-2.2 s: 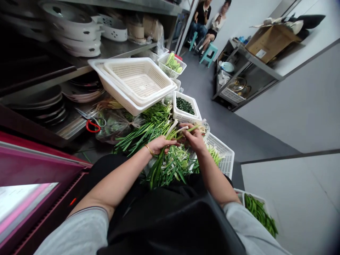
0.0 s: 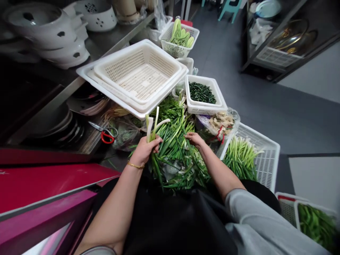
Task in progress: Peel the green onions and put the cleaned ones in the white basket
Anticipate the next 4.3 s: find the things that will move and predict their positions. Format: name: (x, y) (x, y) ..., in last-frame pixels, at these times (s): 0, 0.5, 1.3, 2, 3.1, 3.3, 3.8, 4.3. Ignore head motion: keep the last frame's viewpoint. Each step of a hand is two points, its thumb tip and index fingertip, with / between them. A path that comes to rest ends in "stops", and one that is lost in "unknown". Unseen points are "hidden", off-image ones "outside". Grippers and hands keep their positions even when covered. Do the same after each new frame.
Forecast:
bunch of green onions: (151, 147) (144, 161) (174, 159) (189, 181) (177, 188) (177, 185) (165, 187) (173, 185)
green onion: (188, 145) (185, 165) (200, 149) (218, 174) (218, 165) (213, 163) (212, 184) (212, 165)
left hand: (162, 138)/(161, 141) (156, 151)/(158, 152) (187, 153)/(186, 146) (208, 185)/(199, 171) (196, 187)/(190, 174) (195, 184)/(187, 173) (180, 193)/(177, 184) (190, 188)/(185, 175)
right hand: (183, 135)/(186, 137) (185, 166)/(188, 164) (199, 153)/(196, 143) (254, 152)/(240, 149) (229, 176)/(219, 164) (203, 183)/(202, 176) (274, 206)/(264, 200) (212, 185)/(204, 170)

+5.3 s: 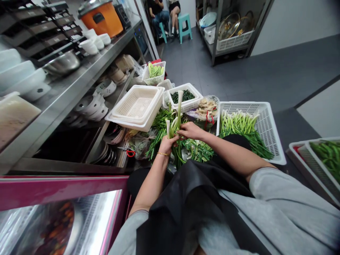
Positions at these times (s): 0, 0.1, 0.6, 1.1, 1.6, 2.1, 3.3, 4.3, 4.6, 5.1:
bunch of green onions: (171, 142) (170, 142) (167, 143) (166, 145) (172, 142) (167, 143) (143, 132) (169, 152) (167, 139) (175, 122)
green onion: (178, 127) (177, 127) (178, 128) (175, 131) (174, 125) (162, 133) hidden hidden hidden hidden
green onion: hidden hidden hidden hidden hidden hidden (174, 135) (163, 159) (163, 153) (183, 117)
left hand: (180, 136)/(177, 137) (179, 136)/(176, 138) (177, 137)/(174, 138) (175, 140)/(172, 141) (180, 137)/(178, 136) (171, 136)/(174, 138) (146, 128)/(147, 130) (177, 144)/(174, 145) (176, 140)/(174, 136) (183, 115)/(180, 115)
right hand: (177, 132)/(181, 136) (177, 132)/(181, 137) (179, 126)/(184, 131) (202, 113)/(206, 122) (172, 126)/(177, 130) (196, 110)/(197, 116) (172, 130)/(174, 131) (169, 157)/(168, 157) (170, 158)/(168, 158) (177, 105)/(177, 105)

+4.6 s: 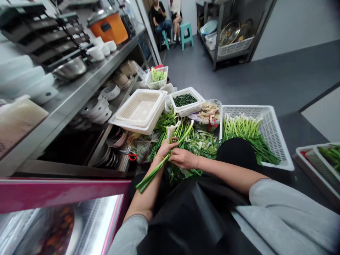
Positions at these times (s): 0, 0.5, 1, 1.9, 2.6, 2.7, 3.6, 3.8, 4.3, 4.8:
bunch of green onions: (169, 143) (179, 125) (173, 144) (167, 144) (164, 146) (165, 145) (147, 134) (149, 135) (163, 144) (168, 148)
green onion: (166, 157) (186, 121) (177, 133) (175, 136) (169, 139) (171, 138) (146, 131) (147, 129) hidden hidden
green onion: hidden hidden hidden hidden hidden hidden (178, 128) (184, 129) (184, 136) (182, 137)
left hand: (179, 144)/(177, 140) (187, 118)/(183, 119) (182, 143)/(179, 140) (176, 141)/(176, 139) (169, 141)/(173, 134) (171, 141)/(174, 135) (150, 130)/(150, 129) (153, 131)/(154, 131) (169, 139)/(168, 139) (178, 145)/(176, 143)
right hand: (173, 162)/(171, 162) (181, 109)/(181, 109) (176, 141)/(182, 142) (172, 127)/(176, 129) unknown

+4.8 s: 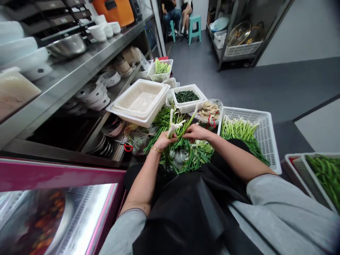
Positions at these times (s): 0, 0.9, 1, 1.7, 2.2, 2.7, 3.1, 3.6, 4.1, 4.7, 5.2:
bunch of green onions: (168, 142) (164, 142) (166, 142) (160, 143) (155, 135) (164, 136) (168, 136) (162, 142) (157, 142) (153, 136) (150, 128)
green onion: (183, 132) (181, 128) (178, 127) (162, 136) hidden hidden hidden hidden hidden hidden hidden
green onion: hidden hidden hidden hidden (174, 122) (182, 133) (180, 120) (178, 133) (167, 129) hidden hidden
long green onion leaf: hidden hidden hidden hidden hidden hidden hidden (216, 121) (203, 122) hidden hidden
left hand: (179, 140)/(176, 138) (172, 141)/(171, 139) (175, 140)/(174, 138) (166, 141)/(166, 139) (158, 133)/(159, 134) (170, 135)/(169, 133) (177, 134)/(174, 132) (169, 143)/(167, 140) (165, 141)/(162, 138) (158, 136)/(158, 136) (155, 128)/(156, 130)
right hand: (182, 137)/(186, 138) (180, 132)/(180, 131) (174, 129)/(176, 132) (198, 128)/(201, 127) (171, 120)/(173, 120) (187, 132)/(189, 129) (182, 121)/(183, 117) (216, 126)/(211, 128) (195, 123)/(198, 120) (166, 104)/(165, 108) (174, 127)/(176, 127)

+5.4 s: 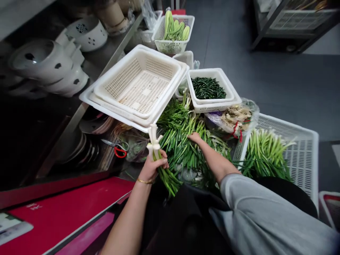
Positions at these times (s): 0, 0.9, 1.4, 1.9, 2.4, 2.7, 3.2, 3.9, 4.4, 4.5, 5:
bunch of green onions: (160, 164) (175, 159) (174, 158) (172, 157) (170, 160) (167, 160) (172, 157) (173, 158) (166, 155) (169, 156) (168, 157)
green onion: (191, 140) (216, 215) (238, 211) (236, 210) (241, 217) (217, 193) (229, 202) (238, 203) (219, 195) (225, 195) (219, 191)
left hand: (168, 160)/(165, 157) (226, 239)/(214, 218) (230, 239)/(217, 214) (232, 239)/(222, 217) (221, 232)/(214, 205) (203, 219)/(198, 202) (214, 227)/(207, 208) (221, 231)/(211, 210) (207, 220)/(199, 201) (207, 223)/(201, 202) (203, 222)/(197, 205)
right hand: (188, 138)/(189, 139) (231, 236)/(224, 223) (232, 234)/(233, 223) (233, 226)/(244, 231) (269, 232)/(274, 235) unknown

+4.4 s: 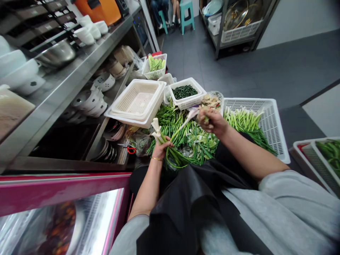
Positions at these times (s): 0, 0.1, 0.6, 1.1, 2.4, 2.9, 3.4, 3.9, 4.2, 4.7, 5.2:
bunch of green onions: (164, 144) (166, 145) (167, 146) (174, 142) (259, 98) (261, 134) stops
green onion: (178, 132) (182, 133) (181, 133) (179, 134) (250, 81) hidden hidden hidden hidden hidden hidden
green onion: hidden hidden hidden hidden hidden (189, 124) (182, 130) (179, 131) (179, 130) (184, 122) (186, 131)
left hand: (172, 143)/(170, 140) (174, 146)/(173, 142) (174, 149)/(172, 146) (180, 141)/(178, 140) (173, 112)/(171, 111) (171, 129)/(162, 126) (181, 137)/(177, 132) (178, 136)/(176, 136) (173, 133)/(171, 130) (178, 131)/(180, 133) (187, 138)/(187, 139)
right hand: (198, 115)/(199, 121) (210, 100)/(211, 110) (192, 125)/(190, 123) (179, 127)/(181, 128) (244, 99)/(251, 94) (207, 116)/(208, 114) (181, 123)/(183, 123) (183, 127)/(182, 126) (183, 120)/(184, 120) (184, 119)/(184, 116) (186, 121)/(187, 116)

